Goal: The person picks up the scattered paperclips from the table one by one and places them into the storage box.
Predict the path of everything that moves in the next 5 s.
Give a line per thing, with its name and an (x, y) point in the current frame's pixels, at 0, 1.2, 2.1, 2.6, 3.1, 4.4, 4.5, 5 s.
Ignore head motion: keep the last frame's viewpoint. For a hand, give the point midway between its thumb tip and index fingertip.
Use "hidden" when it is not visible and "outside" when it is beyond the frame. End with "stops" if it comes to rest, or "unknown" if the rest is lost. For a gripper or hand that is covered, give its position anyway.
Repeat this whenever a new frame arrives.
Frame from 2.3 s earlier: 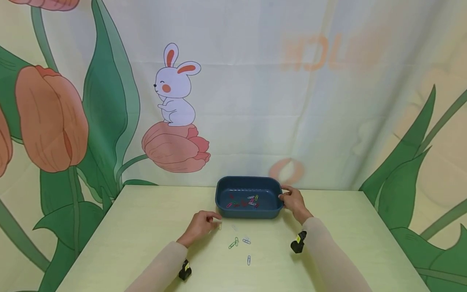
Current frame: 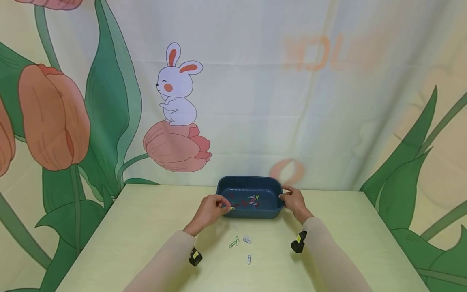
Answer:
yellow paperclip: (231, 208) (241, 185) (243, 195) stops
left hand: (225, 201) (235, 181) (231, 181) (230, 187) (233, 203) (227, 233) stops

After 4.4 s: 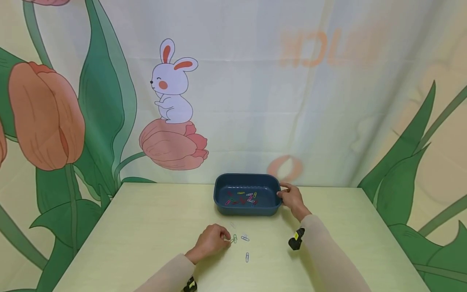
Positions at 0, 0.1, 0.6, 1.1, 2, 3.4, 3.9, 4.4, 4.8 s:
green paperclip: (231, 242) (230, 242) (232, 243) (233, 227) (236, 197) hidden hidden hidden hidden
left hand: (225, 231) (225, 231) (223, 232) (226, 219) (228, 191) (234, 176) (235, 178) (237, 188) (236, 201)

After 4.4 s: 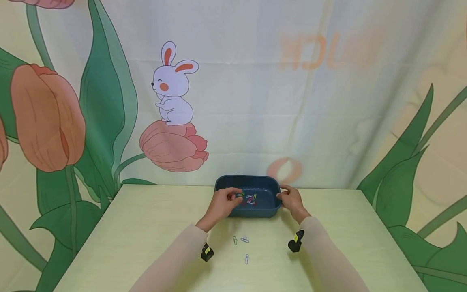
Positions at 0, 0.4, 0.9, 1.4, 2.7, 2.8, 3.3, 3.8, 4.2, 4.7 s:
green paperclip: (235, 240) (235, 240) (235, 240) (235, 240) (236, 229) (236, 226) (238, 211) (240, 198) (241, 189) (242, 184)
left hand: (237, 190) (236, 202) (233, 215) (229, 223) (228, 220) (228, 217) (230, 206) (232, 193) (234, 185) (234, 182)

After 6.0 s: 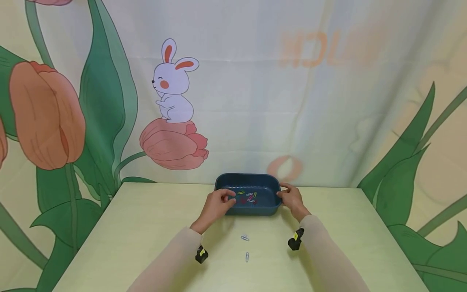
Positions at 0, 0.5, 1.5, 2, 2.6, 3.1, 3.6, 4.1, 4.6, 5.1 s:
blue paperclip: (247, 257) (247, 257) (247, 257) (248, 258) (248, 257) (246, 248) (244, 236) (243, 220) (243, 200) (244, 189)
left hand: (231, 192) (235, 210) (240, 239) (240, 243) (239, 243) (235, 235) (235, 226) (235, 211) (235, 194) (236, 185)

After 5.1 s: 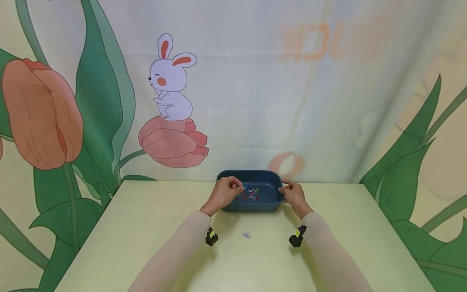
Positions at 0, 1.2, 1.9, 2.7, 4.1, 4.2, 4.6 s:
left hand: (237, 183) (237, 174) (238, 177) (242, 210) (239, 229) stops

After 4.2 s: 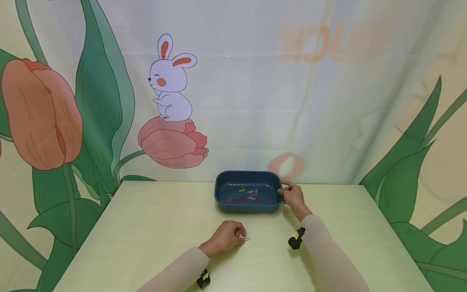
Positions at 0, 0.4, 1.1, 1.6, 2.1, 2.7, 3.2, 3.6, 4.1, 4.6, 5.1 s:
blue paperclip: (247, 238) (247, 241) (246, 214) (245, 195) (247, 184) hidden hidden hidden hidden hidden hidden
left hand: (239, 229) (238, 229) (237, 206) (237, 189) (240, 179) (240, 173) (239, 175) (240, 181) (239, 194) (241, 209) (240, 220)

